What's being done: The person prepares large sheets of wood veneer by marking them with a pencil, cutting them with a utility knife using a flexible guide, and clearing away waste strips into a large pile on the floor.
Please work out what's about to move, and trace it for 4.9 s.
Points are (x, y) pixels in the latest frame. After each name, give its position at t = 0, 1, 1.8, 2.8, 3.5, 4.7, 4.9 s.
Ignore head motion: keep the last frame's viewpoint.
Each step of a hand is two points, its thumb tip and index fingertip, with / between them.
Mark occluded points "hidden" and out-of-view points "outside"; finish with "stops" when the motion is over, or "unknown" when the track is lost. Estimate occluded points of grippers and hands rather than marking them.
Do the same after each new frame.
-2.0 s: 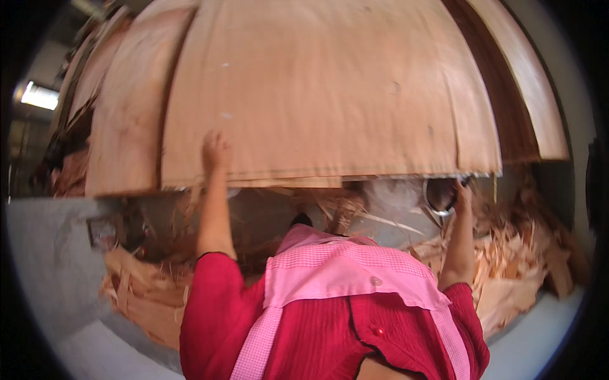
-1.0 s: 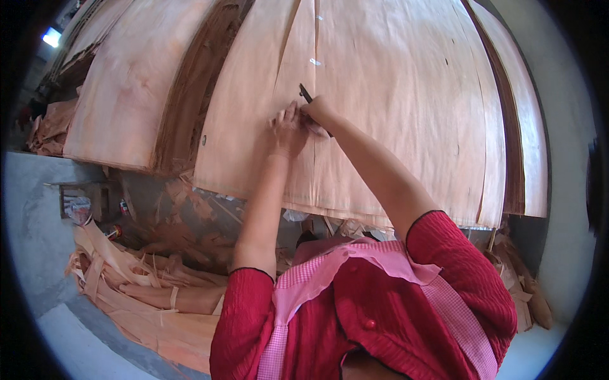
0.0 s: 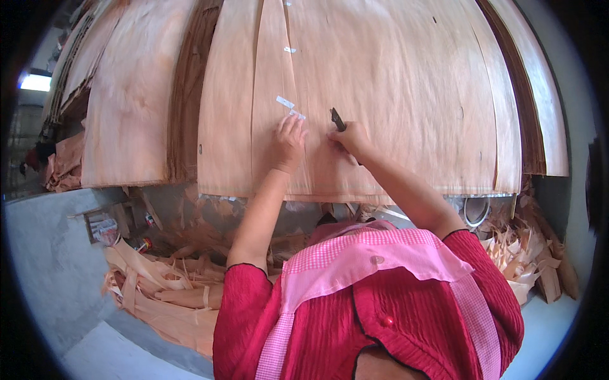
black utility knife: (344, 131) (505, 197) (518, 181) (510, 229) (534, 223) (498, 222) (500, 223)
long bamboo stick: (515, 206) (515, 206) (525, 184) (521, 204) (552, 132) (512, 182) (512, 182)
left hand: (304, 131)/(300, 120) (413, 169)/(418, 148) (443, 167)/(441, 143) (456, 172)/(456, 149) (460, 178)/(460, 154) (486, 237)/(485, 235) (490, 236)/(488, 233)
right hand: (329, 135)/(335, 138) (503, 199)/(511, 193) (512, 179)/(511, 179) (506, 228)/(508, 222) (527, 217)/(529, 210) (496, 227)/(492, 222) (498, 231)/(494, 226)

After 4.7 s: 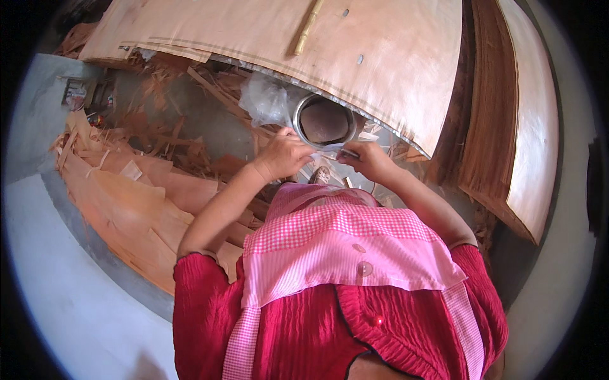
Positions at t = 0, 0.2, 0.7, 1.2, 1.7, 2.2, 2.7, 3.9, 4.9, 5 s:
black utility knife: (349, 152) (355, 158) hidden hidden hidden (281, 146) (262, 181) (347, 167) (397, 209) (398, 221)
long white tape strip: (328, 148) (342, 159) (360, 162) (325, 130) (260, 121) (243, 207) (257, 212) hidden (401, 232) (397, 246)
left hand: (313, 161)/(312, 156) (331, 172)/(330, 165) (295, 147)/(293, 147) (316, 128)/(312, 128) (209, 119)/(212, 120) (270, 173)/(266, 170) (253, 220)/(246, 217) (274, 321)/(273, 328) (384, 306)/(380, 313) (366, 327)/(365, 335)
right hand: (343, 159)/(334, 146) (347, 169)/(343, 158) (362, 164)/(356, 149) (334, 142)/(333, 129) (343, 148)/(333, 129) (282, 162)/(267, 155) (267, 189)/(269, 185) (342, 175)/(344, 174) (396, 215)/(395, 214) (399, 227)/(398, 225)

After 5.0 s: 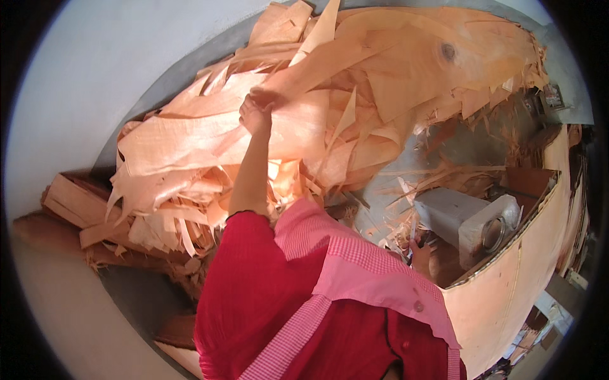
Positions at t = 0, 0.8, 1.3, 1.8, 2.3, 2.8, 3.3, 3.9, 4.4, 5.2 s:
black utility knife: (419, 242) (390, 309) outside (469, 339) (498, 307) (495, 286) (497, 276) (509, 274) (498, 291) (486, 297)
long white tape strip: (413, 231) (398, 306) (393, 377) (455, 363) (482, 342) stops
long veneer offcut: (309, 72) (396, 142) (477, 305) (468, 273) (500, 260) (494, 253) (491, 246) (498, 249) (492, 250) (485, 254)
left hand: (269, 107)/(255, 97) (406, 173)/(416, 158) (486, 318)/(493, 316) (488, 267)/(496, 263) (515, 245)/(521, 242) (505, 265)/(509, 260) (501, 265)/(507, 253) (501, 274)/(513, 257) (500, 271)/(508, 260) (499, 276)/(499, 274)
right hand: (411, 240)/(408, 238) (391, 302)/(387, 299) (405, 379)/(404, 378) (464, 341)/(465, 341) (496, 307)/(497, 305) (497, 285)/(495, 282) (496, 281)/(498, 274) (509, 276)/(510, 270) (494, 297)/(500, 291) (485, 302)/(487, 296)

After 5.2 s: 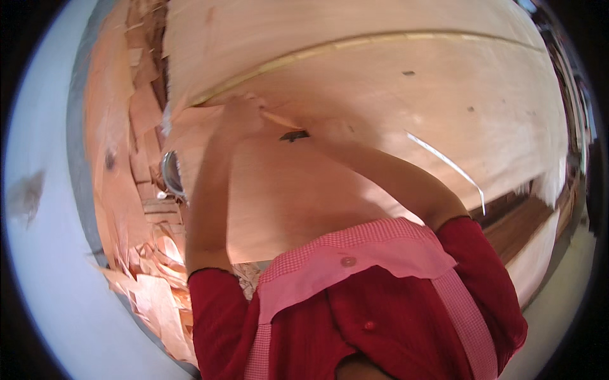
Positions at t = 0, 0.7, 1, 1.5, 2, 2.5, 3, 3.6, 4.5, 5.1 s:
black utility knife: (299, 136) (419, 140) (314, 104) (310, 102) (299, 101) (265, 103) (344, 78) (272, 170) (227, 164) (202, 162)
long white tape strip: (451, 163) (461, 176) (340, 145) (323, 154) (341, 157) (329, 154) (378, 135) (430, 115) stops
long veneer offcut: (238, 138) (237, 151) (237, 151) (237, 151) (237, 151) (237, 151) (225, 147) (212, 135) (218, 141) (209, 143)
left hand: (257, 113)/(261, 106) (263, 111)/(265, 105) (271, 114)/(272, 102) (283, 118)/(287, 99) (264, 122)/(257, 101) (250, 134)/(249, 112) (233, 171)/(234, 159) (208, 167)/(208, 159) (214, 161)/(199, 150) (225, 157)/(183, 155)
right hand: (307, 141)/(301, 130) (420, 140)/(418, 132) (316, 117)/(318, 112) (295, 103)/(299, 112) (285, 109)/(289, 112) (276, 112)/(280, 110) (339, 88)/(338, 73) (269, 178)/(272, 170) (234, 163)/(233, 156) (207, 159)/(195, 160)

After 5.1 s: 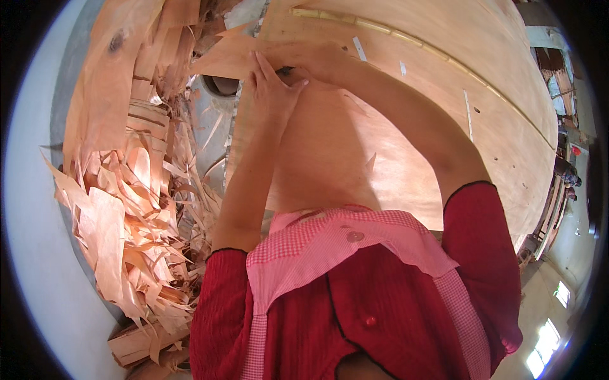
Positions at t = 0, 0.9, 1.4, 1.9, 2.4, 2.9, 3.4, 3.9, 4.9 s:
black utility knife: (287, 70) (352, 74) (336, 75) (421, 91) (472, 110) (342, 100) (339, 108) (351, 118) (312, 84)
long white tape strip: (468, 119) (468, 119) (468, 119) (464, 111) (461, 107) (384, 148) (372, 151) (375, 155) (304, 106)
long veneer offcut: (266, 61) (273, 62) (265, 63) (361, 10) (389, 45) stops
left hand: (304, 81)/(258, 52) (306, 86)/(303, 75) (306, 85)/(299, 75) (303, 81)/(291, 49) (305, 83)/(308, 73) (313, 87)/(325, 77) (315, 86)/(325, 72) (314, 92)/(332, 82) (271, 88)/(272, 69)
right hand: (297, 70)/(279, 62) (352, 81)/(354, 72) (341, 78)/(345, 74) (467, 37)/(481, 41) (458, 117)/(464, 119) (340, 108)/(349, 105) (334, 116)/(344, 114) (333, 113)/(334, 123) (293, 84)/(295, 86)

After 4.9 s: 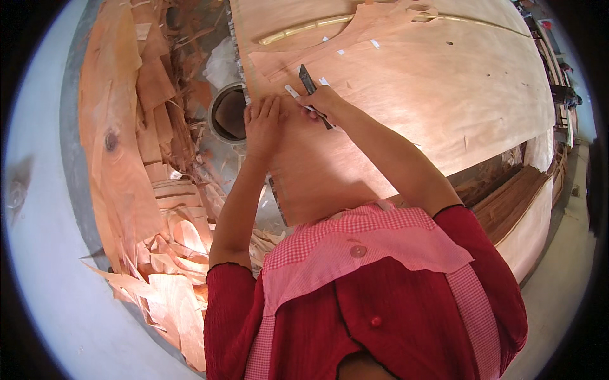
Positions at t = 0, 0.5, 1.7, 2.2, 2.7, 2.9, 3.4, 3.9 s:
black utility knife: (314, 94) (328, 93) (500, 194) (495, 230) (471, 273) (466, 258) (479, 214) (484, 231)
long white tape strip: (319, 114) (335, 113) (503, 197) (492, 221) (474, 259) (479, 253) (491, 236) (500, 237)
small veneer sliver: hidden hidden hidden (450, 317) (450, 317) (450, 317) (465, 310) (483, 303)
left hand: (281, 113)/(274, 97) (278, 118)/(273, 98) (420, 28)/(419, 17) (506, 75)/(505, 68) (498, 242)/(497, 248) (472, 292)/(470, 298) (464, 307)/(465, 308) (484, 302)/(483, 303)
right hand: (298, 101)/(300, 102) (333, 111)/(339, 116) (500, 189)/(496, 188) (496, 224)/(494, 222) (475, 272)/(474, 269) (469, 255)/(469, 252) (476, 219)/(475, 216) (481, 234)/(481, 231)

